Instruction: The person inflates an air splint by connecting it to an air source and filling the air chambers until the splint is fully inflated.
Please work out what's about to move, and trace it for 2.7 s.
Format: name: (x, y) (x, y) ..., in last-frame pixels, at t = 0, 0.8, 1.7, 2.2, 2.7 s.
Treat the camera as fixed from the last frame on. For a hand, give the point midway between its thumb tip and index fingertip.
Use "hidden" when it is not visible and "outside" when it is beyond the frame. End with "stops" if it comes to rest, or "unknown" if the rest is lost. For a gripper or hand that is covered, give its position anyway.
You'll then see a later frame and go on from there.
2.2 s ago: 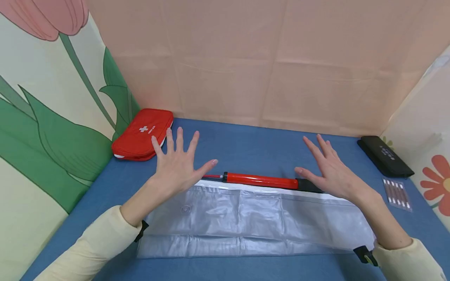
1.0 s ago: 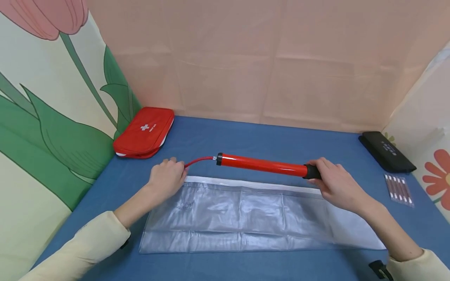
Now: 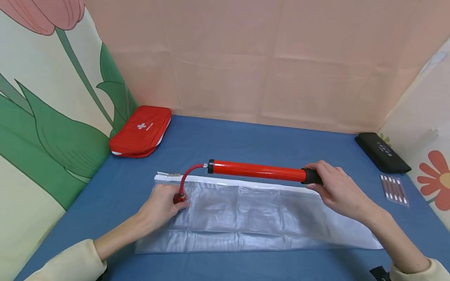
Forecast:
red hand air pump with hose: (254, 170) (249, 175) (244, 174) (243, 166) hidden
left hand: (186, 204) (181, 205) (183, 208) (206, 171) unknown

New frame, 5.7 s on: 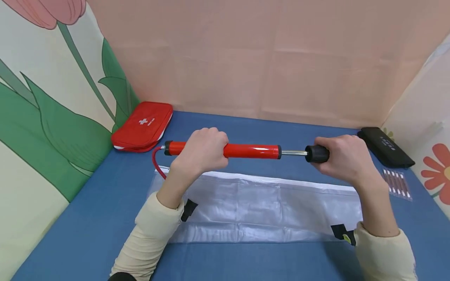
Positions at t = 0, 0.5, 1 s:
red hand air pump with hose: (227, 151) (235, 161) (227, 151)
left hand: (220, 158) (233, 166) (221, 156)
right hand: (309, 159) (282, 168) (309, 157)

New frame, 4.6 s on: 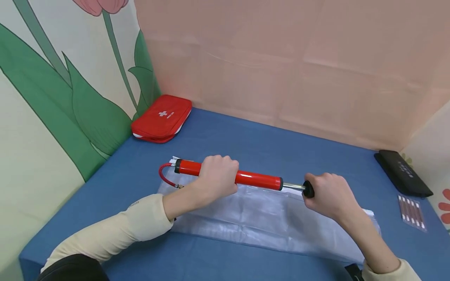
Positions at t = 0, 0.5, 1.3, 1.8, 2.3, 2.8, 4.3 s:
left hand: (228, 179) (237, 187) (230, 188) (230, 184) (227, 179) (236, 184) (221, 180)
right hand: (307, 192) (283, 193) (299, 196) (299, 190) (308, 189) (294, 187) (316, 189)

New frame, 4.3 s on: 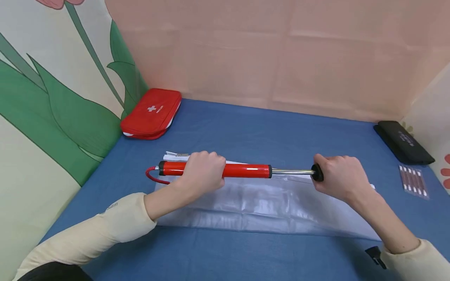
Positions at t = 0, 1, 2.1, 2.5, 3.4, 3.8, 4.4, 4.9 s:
red hand air pump with hose: (219, 169) (228, 170) (233, 172) (222, 169) (234, 169) (223, 164) (225, 167) (230, 169)
left hand: (217, 173) (223, 175) (233, 176) (220, 173) (232, 175) (219, 169) (224, 170) (231, 173)
right hand: (315, 173) (303, 175) (280, 176) (312, 174) (281, 173) (297, 173) (282, 171) (273, 173)

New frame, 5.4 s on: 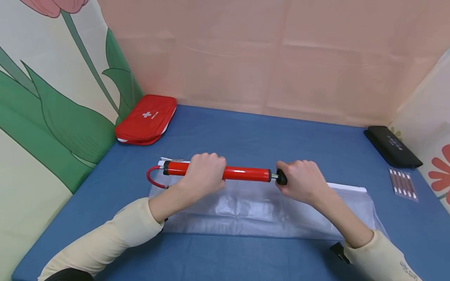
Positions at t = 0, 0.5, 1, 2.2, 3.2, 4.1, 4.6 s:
red hand air pump with hose: (221, 173) (224, 173) (226, 173) (222, 175) (214, 175) (226, 179) (213, 176)
left hand: (218, 176) (222, 176) (226, 177) (220, 179) (212, 180) (225, 184) (211, 180)
right hand: (279, 179) (275, 178) (269, 177) (280, 178) (292, 177) (270, 183) (307, 180)

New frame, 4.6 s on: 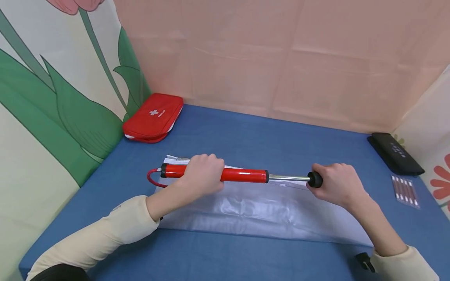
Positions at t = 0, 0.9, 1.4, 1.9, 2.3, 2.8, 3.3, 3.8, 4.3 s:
red hand air pump with hose: (219, 174) (235, 178) (223, 176) (229, 180) (226, 177) (223, 178) (232, 181) (218, 172) (226, 176)
left hand: (217, 178) (234, 183) (221, 181) (232, 184) (223, 181) (222, 182) (231, 186) (216, 177) (228, 181)
right hand: (311, 182) (282, 186) (304, 189) (274, 186) (289, 185) (303, 185) (282, 186) (308, 181) (275, 181)

